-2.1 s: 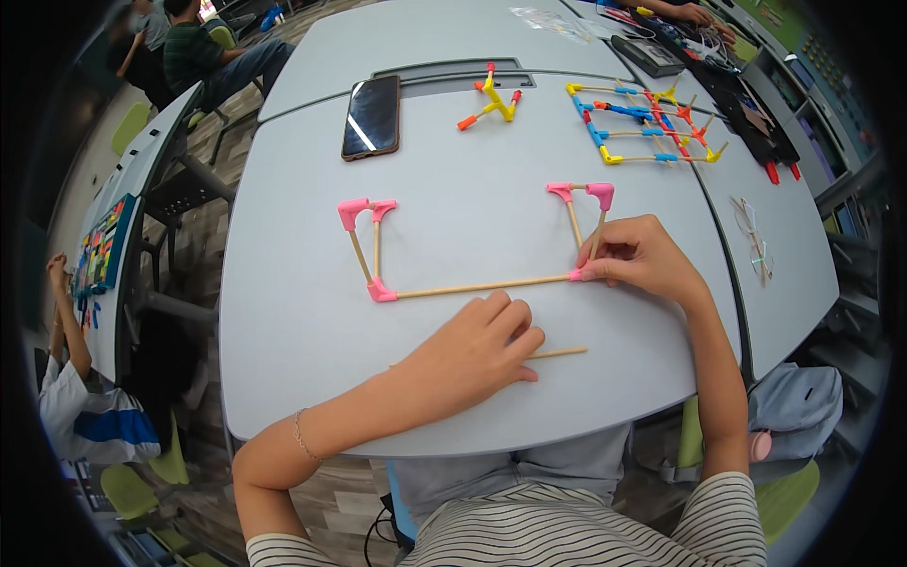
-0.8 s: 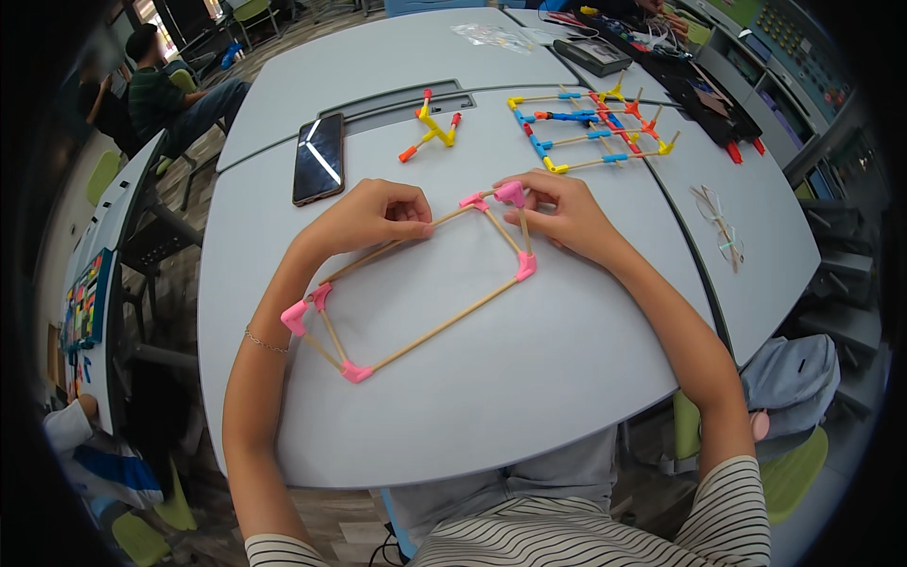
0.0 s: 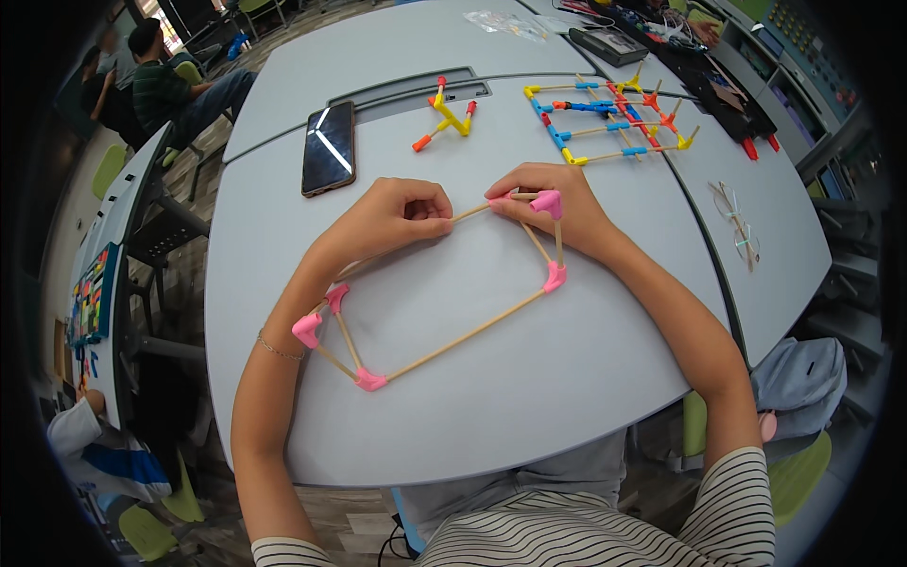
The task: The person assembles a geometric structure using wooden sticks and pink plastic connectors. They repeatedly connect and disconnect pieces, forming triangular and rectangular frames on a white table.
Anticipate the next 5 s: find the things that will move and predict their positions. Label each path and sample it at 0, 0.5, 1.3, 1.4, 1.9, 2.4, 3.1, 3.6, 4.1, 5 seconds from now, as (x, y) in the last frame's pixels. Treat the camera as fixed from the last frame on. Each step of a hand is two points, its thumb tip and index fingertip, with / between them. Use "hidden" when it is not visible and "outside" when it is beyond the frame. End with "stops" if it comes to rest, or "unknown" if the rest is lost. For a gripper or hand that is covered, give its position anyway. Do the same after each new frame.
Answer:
wooden stick frame with pink connectors: (439, 295) (427, 300) (489, 260) (491, 260) (489, 235) (479, 230) (473, 235) (468, 234) (464, 224) (464, 231)
long wooden stick: (412, 237) (398, 248) (458, 213) (456, 212) (461, 184) (459, 178) (458, 182) (454, 183) stops
pink plastic corner connector: (306, 329) (287, 341) (370, 290) (374, 297) (371, 257) (356, 242) (348, 246) (348, 240) (340, 230) (342, 239)
short wooden stick: (336, 360) (318, 372) (394, 328) (398, 331) (389, 293) (373, 277) (364, 281) (363, 278) stops
left hand: (446, 227)/(439, 229) (441, 235)/(434, 235) (382, 262)/(392, 217) (379, 262)/(392, 227) (385, 234)/(393, 215) (380, 212)/(385, 208) (384, 207)/(396, 188) (384, 213)/(388, 186) (363, 211)/(380, 182) (336, 187)/(382, 187)
right hand: (497, 206)/(495, 196) (487, 221)/(483, 209) (533, 169)/(524, 178) (534, 166)/(525, 174) (539, 154)/(533, 162) (538, 158)/(535, 170) (527, 157)/(514, 162) (523, 155)/(507, 164) (556, 155)/(519, 136) (560, 141)/(518, 148)

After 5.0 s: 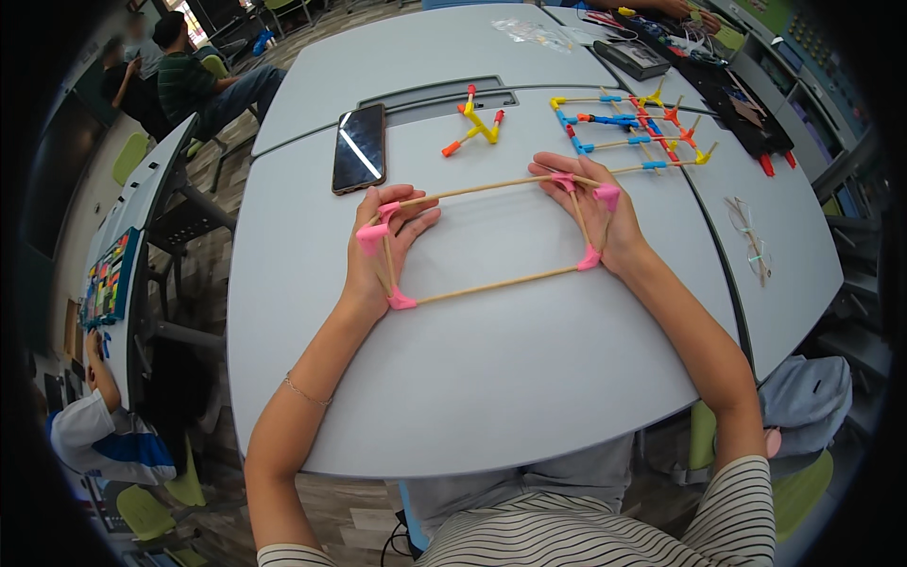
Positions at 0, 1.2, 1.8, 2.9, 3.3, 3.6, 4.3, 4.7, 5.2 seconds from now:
wooden stick frame with pink connectors: (488, 235) (497, 254) (496, 259) (501, 262) (516, 320) (517, 322) (520, 322) (517, 339) (542, 316)
long wooden stick: (476, 189) (488, 211) (487, 212) (489, 219) (506, 271) (504, 271) (505, 273) (504, 288) (512, 273)
pink plastic corner connector: (370, 237) (382, 241) (380, 241) (392, 247) (387, 328) (393, 331) (402, 331) (393, 358) (442, 345)
short wooden stick: (383, 276) (393, 281) (391, 282) (398, 291) (401, 360) (403, 362) (408, 365) (405, 386) (442, 379)
left hand: (367, 187)/(411, 189) (363, 198)/(415, 213) (331, 204)/(363, 196) (384, 229)/(411, 220) (432, 337)/(425, 317) (441, 341)/(427, 320) (442, 336)/(429, 322) (353, 344)/(417, 346) (421, 337)/(431, 351)
right hand: (582, 152)/(542, 158) (585, 164)/(562, 162) (612, 150)/(586, 151) (652, 145)/(586, 180) (668, 194)/(585, 253) (654, 190)/(587, 253) (651, 188)/(589, 251) (644, 201)/(585, 271) (684, 228)/(639, 237)

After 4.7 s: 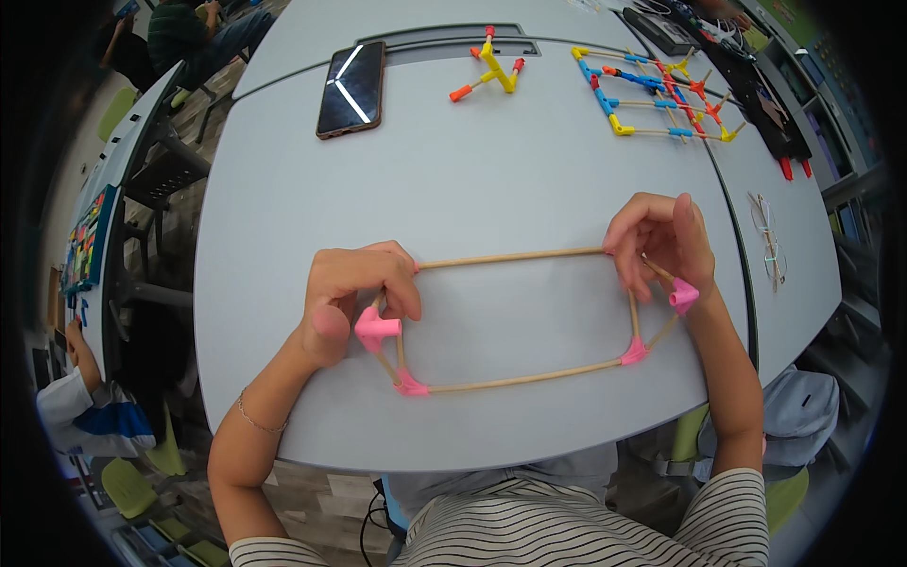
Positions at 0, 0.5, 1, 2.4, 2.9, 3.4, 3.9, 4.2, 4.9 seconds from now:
wooden stick frame with pink connectors: (522, 318) (553, 294) (549, 304) (572, 278) (572, 282) (573, 288) (577, 296) (572, 302) (571, 290)
long wooden stick: (513, 257) (525, 240) (536, 250) (526, 230) (526, 232) (528, 239) (534, 244) (537, 247) (531, 242)
pink plastic corner connector: (374, 329) (430, 318) (435, 295) (450, 325) (461, 334) (463, 338) (468, 333) (490, 333) (408, 192)
short wooden stick: (387, 364) (430, 355) (429, 342) (467, 356) (478, 366) (475, 369) (484, 369) (469, 365) (488, 367)
left hand: (320, 329)/(403, 320) (410, 322)/(420, 329) (426, 306)/(447, 302) (433, 325)/(446, 316) (445, 341)/(443, 336) (447, 342)/(444, 340) (455, 332)/(458, 339) (457, 335)/(446, 344) (459, 357)/(455, 350)
right hand: (689, 177)/(607, 247) (754, 221)/(690, 220) (423, 321)/(405, 333) (462, 312)/(465, 298) (450, 359)/(456, 332) (452, 359)/(461, 339) (469, 342)/(469, 332) (490, 344)/(487, 322) (492, 208)/(481, 199)

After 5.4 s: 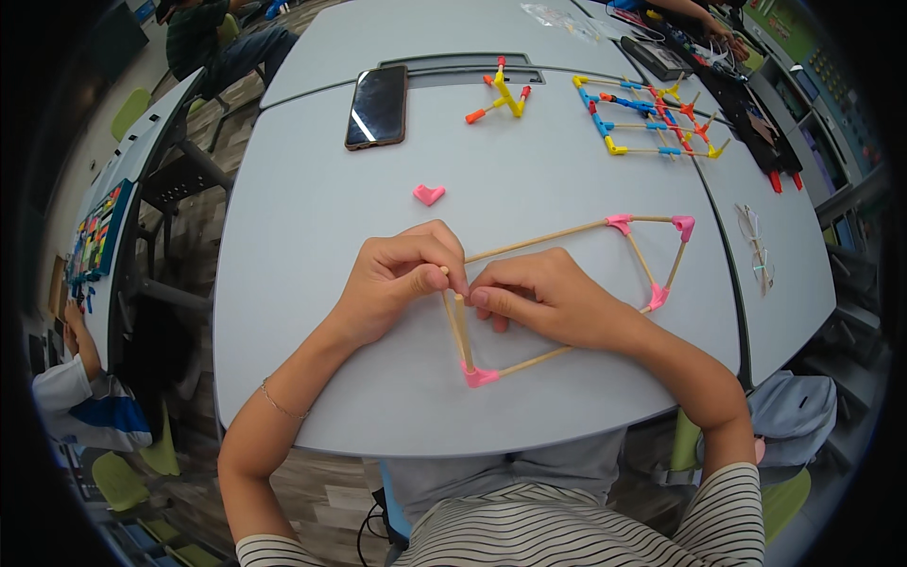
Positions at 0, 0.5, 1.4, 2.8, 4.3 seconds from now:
wooden stick frame with pink connectors: (563, 291) (569, 290) (571, 311) (572, 293) (574, 309)
long wooden stick: (537, 240) (544, 237) (562, 253) (557, 239) (562, 259)
short wooden stick: (463, 333) (473, 332) (470, 352) (488, 314) (534, 193)
left hand: (443, 278)/(454, 296) (474, 292)/(470, 277) (460, 276)/(474, 266) (456, 278)/(478, 264) (466, 287)/(482, 273)
right hand: (481, 293)/(483, 304) (478, 293)/(476, 302) (469, 357)/(473, 351) (490, 326)/(465, 309) (492, 329)/(496, 325)

